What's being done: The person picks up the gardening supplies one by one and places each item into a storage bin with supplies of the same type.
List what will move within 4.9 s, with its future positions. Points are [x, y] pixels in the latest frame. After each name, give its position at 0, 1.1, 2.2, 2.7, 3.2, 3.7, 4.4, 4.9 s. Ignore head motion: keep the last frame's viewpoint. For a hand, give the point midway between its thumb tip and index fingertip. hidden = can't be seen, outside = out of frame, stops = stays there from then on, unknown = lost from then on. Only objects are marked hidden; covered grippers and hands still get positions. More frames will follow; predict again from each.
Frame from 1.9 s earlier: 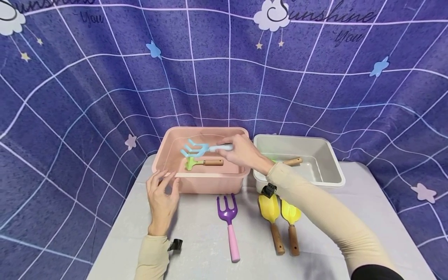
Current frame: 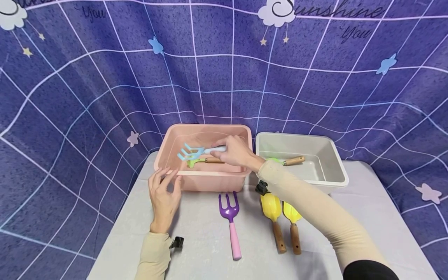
right hand: [206, 150] [207, 151] [208, 151] [209, 150] [213, 152] [214, 154] [217, 159] [218, 160]

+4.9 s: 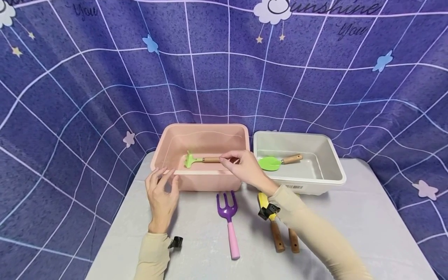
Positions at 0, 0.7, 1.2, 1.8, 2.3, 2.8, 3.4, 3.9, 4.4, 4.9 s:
right hand: [215, 160] [216, 163] [218, 167] [220, 170] [222, 172] [222, 175] [223, 178] [224, 180] [225, 182] [224, 186]

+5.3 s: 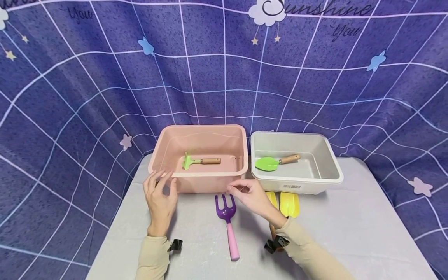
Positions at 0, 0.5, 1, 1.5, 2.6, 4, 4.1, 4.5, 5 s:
right hand: [223, 189] [222, 193] [223, 196] [227, 199] [226, 213] [225, 226] [224, 227] [223, 227] [222, 230]

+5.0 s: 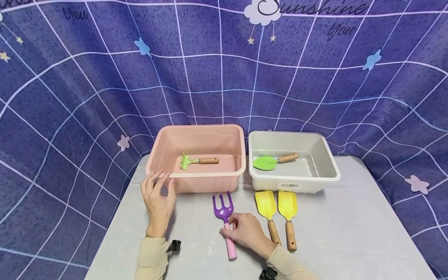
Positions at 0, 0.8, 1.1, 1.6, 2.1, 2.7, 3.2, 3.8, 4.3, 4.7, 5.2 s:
purple hand rake with pink handle: [227, 223] [230, 222] [230, 220] [230, 217] [231, 216] [232, 213] [231, 214] [231, 211] [231, 210] [233, 208] [233, 206]
right hand: [220, 229] [226, 224] [227, 222] [227, 220] [228, 219] [230, 216] [230, 216] [230, 213] [230, 213] [232, 210] [232, 209]

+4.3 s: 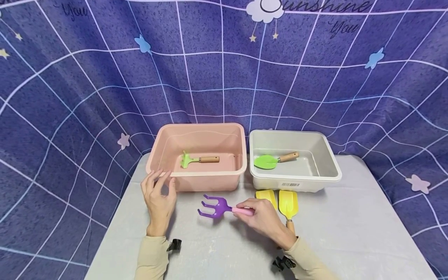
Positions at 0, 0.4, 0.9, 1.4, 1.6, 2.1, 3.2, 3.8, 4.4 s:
purple hand rake with pink handle: [232, 209] [234, 207] [234, 205] [235, 203] [235, 202] [234, 200] [234, 196] stops
right hand: [230, 211] [233, 209] [233, 207] [234, 206] [234, 205] [233, 203] [234, 199] [235, 198] [236, 196]

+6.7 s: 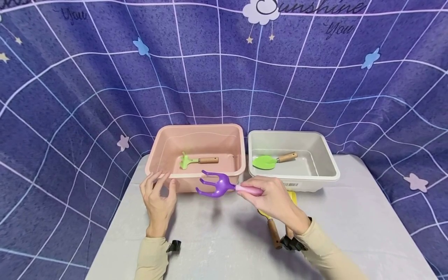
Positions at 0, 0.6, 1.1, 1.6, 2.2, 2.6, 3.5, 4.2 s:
purple hand rake with pink handle: [234, 187] [232, 184] [232, 181] [231, 175] [230, 173] [228, 173] [225, 173] [224, 172]
right hand: [234, 190] [233, 187] [233, 184] [232, 178] [231, 175] [228, 176] [225, 175] [224, 173]

